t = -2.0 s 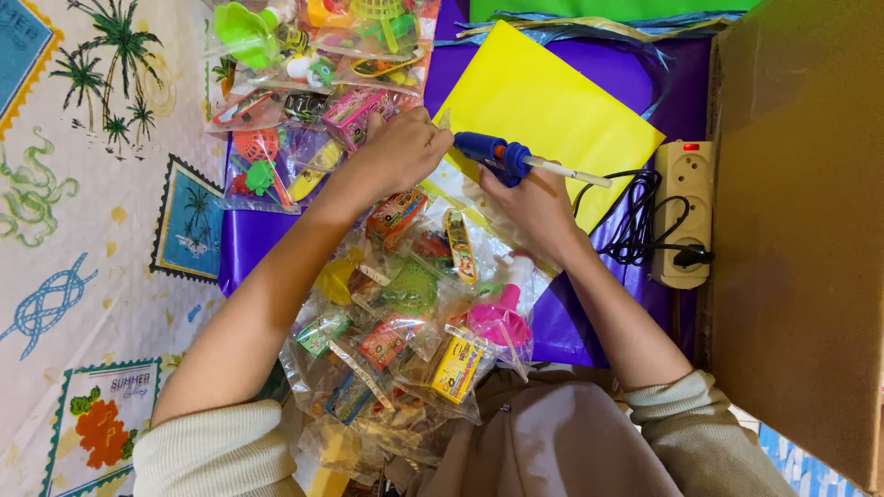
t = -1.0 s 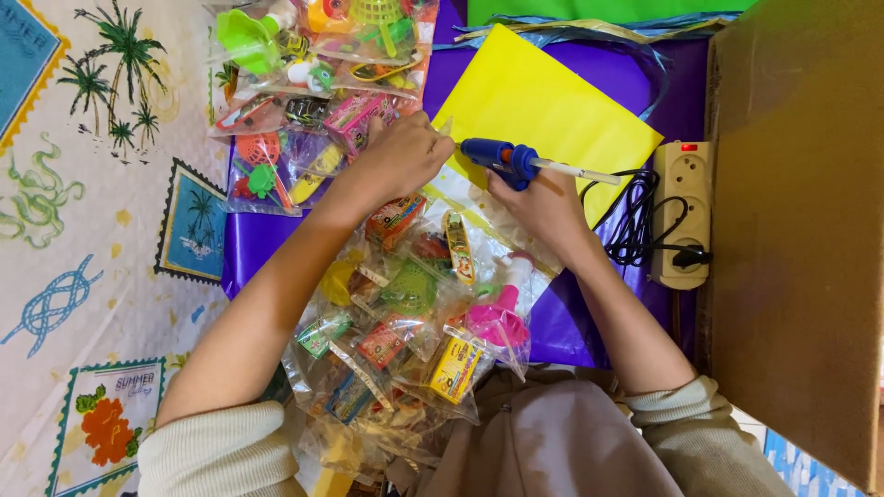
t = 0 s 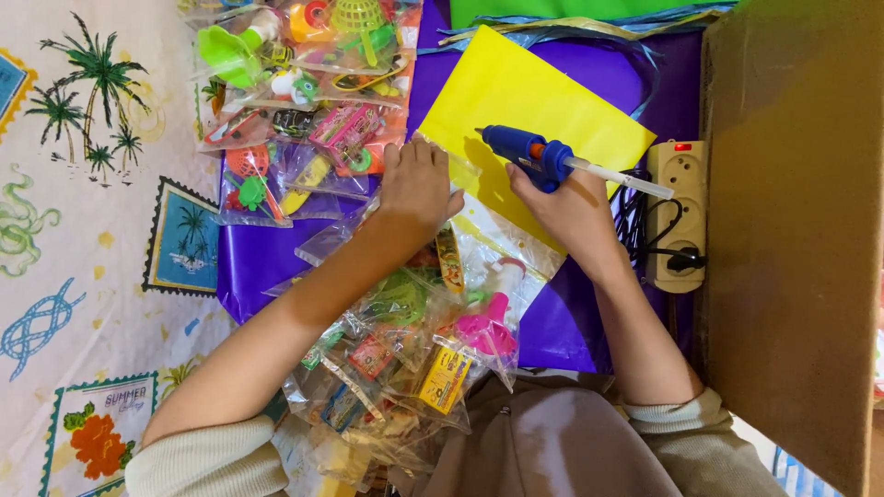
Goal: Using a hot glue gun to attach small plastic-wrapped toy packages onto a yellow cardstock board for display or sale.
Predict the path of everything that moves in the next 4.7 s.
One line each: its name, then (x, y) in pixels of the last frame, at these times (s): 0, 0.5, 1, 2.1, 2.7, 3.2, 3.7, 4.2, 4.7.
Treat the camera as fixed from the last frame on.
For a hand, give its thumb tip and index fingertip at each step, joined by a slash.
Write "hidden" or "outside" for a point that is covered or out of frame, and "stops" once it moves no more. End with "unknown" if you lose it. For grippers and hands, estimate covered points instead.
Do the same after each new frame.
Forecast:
blue hot glue gun: (532, 153) (528, 154) (507, 167) (490, 173) (486, 173) (489, 174) (492, 174) (496, 175) (501, 177)
left hand: (460, 188)/(435, 151) (459, 183)/(437, 152) (434, 145)/(433, 154) stops
right hand: (506, 167)/(527, 159) (503, 172)/(526, 155) (485, 188)/(518, 199) (465, 190)/(486, 192) (469, 189)/(486, 192) (470, 189)/(489, 194) (471, 192)/(494, 196) (475, 190)/(494, 192) (478, 197)/(501, 194)

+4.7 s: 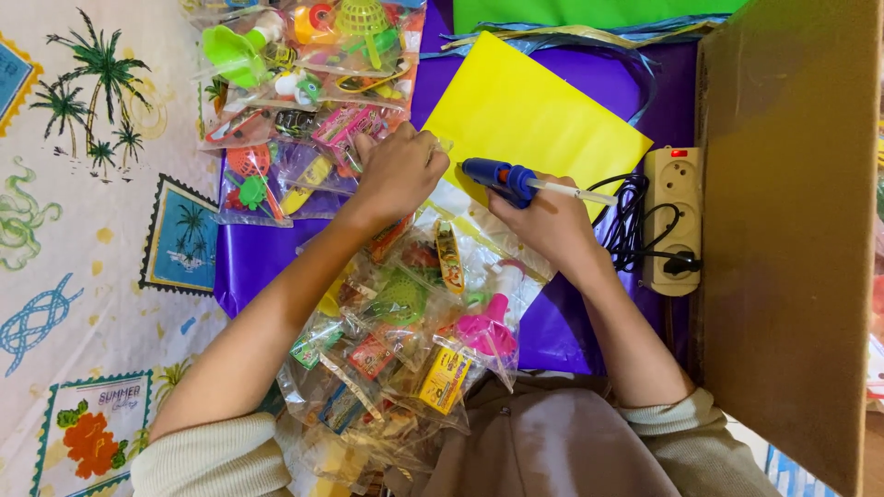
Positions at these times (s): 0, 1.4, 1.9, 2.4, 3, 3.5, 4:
blue hot glue gun: (506, 179) (529, 153) (528, 154) (529, 171) (502, 180) stops
clear toy packet with orange box and blue toy: (395, 225) (383, 211) (383, 211) (389, 216) (391, 222) stops
left hand: (438, 152)/(435, 154) (465, 188)/(446, 159) (464, 171)/(454, 161) (448, 152)/(443, 168) (444, 151)/(432, 179) stops
right hand: (482, 199)/(505, 196) (505, 167)/(518, 165) (504, 167)/(517, 165) (501, 185)/(522, 182) (478, 198)/(499, 199) stops

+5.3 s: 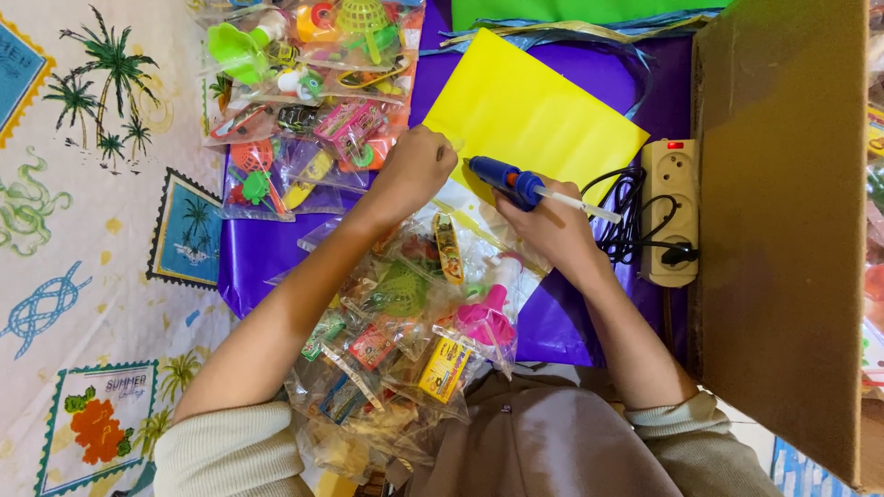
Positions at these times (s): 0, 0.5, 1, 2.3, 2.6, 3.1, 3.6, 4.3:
blue hot glue gun: (510, 181) (516, 181) (522, 182) (511, 183) (511, 183) (513, 182) (517, 182) (528, 181)
left hand: (447, 152)/(437, 178) (460, 180)/(451, 162) (468, 174)/(456, 163) (455, 155)/(453, 164) (454, 157)/(453, 165) (454, 159)/(453, 170) (454, 159)/(452, 169) (458, 170)/(457, 167)
right hand: (496, 199)/(512, 202) (499, 199)/(515, 200) (504, 198)/(522, 204) (500, 199)/(514, 202) (497, 199)/(513, 200) (501, 200)/(516, 201) (504, 200)/(524, 205) (509, 198)/(534, 209)

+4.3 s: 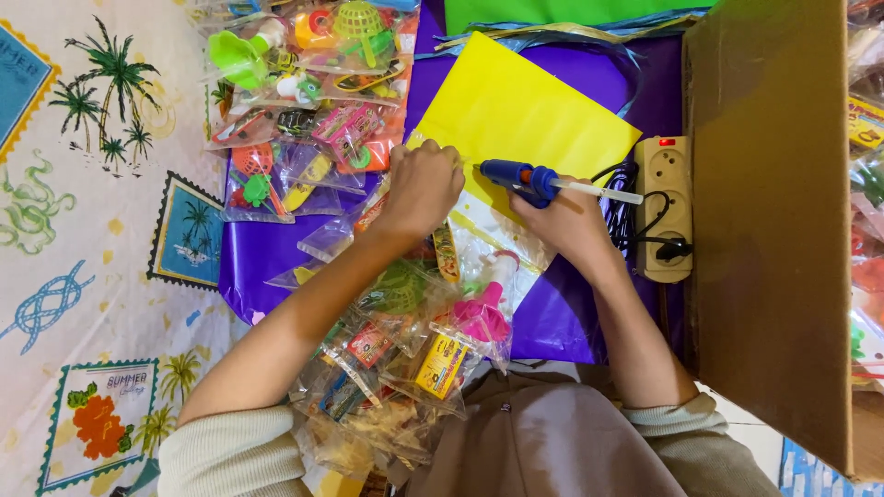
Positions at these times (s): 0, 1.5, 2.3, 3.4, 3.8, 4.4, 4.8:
blue hot glue gun: (524, 179) (545, 174) (542, 176) (537, 181) (525, 182) stops
left hand: (455, 170)/(454, 167) (459, 167)/(462, 160) (453, 189)/(464, 166) (461, 167)/(465, 158) (456, 174)/(466, 157) stops
right hand: (505, 196)/(531, 207) (523, 193)/(551, 185) (521, 195)/(549, 187) (514, 202)/(541, 195) (504, 201)/(526, 202) stops

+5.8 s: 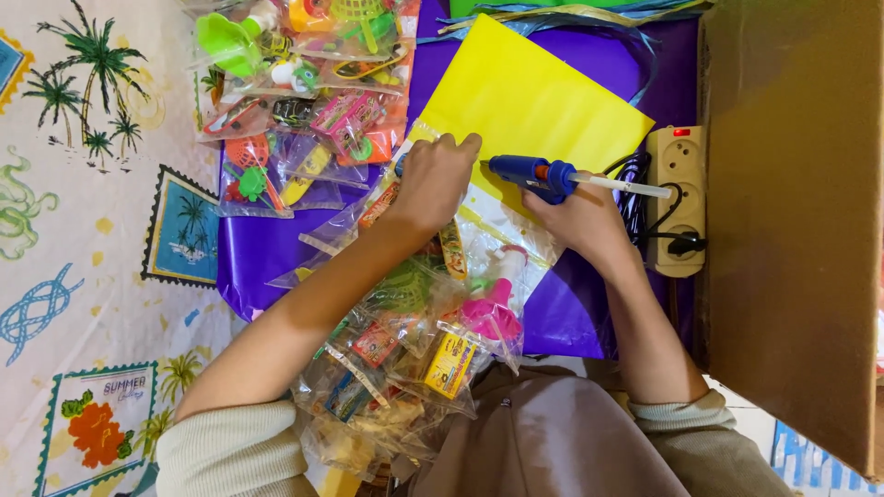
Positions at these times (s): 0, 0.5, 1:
blue hot glue gun: (537, 175) (547, 178) (584, 146)
left hand: (457, 163)/(472, 145) (459, 186)/(478, 158) (461, 189)/(476, 158)
right hand: (519, 197)/(542, 200) (528, 203)/(559, 209) (554, 155)/(574, 177)

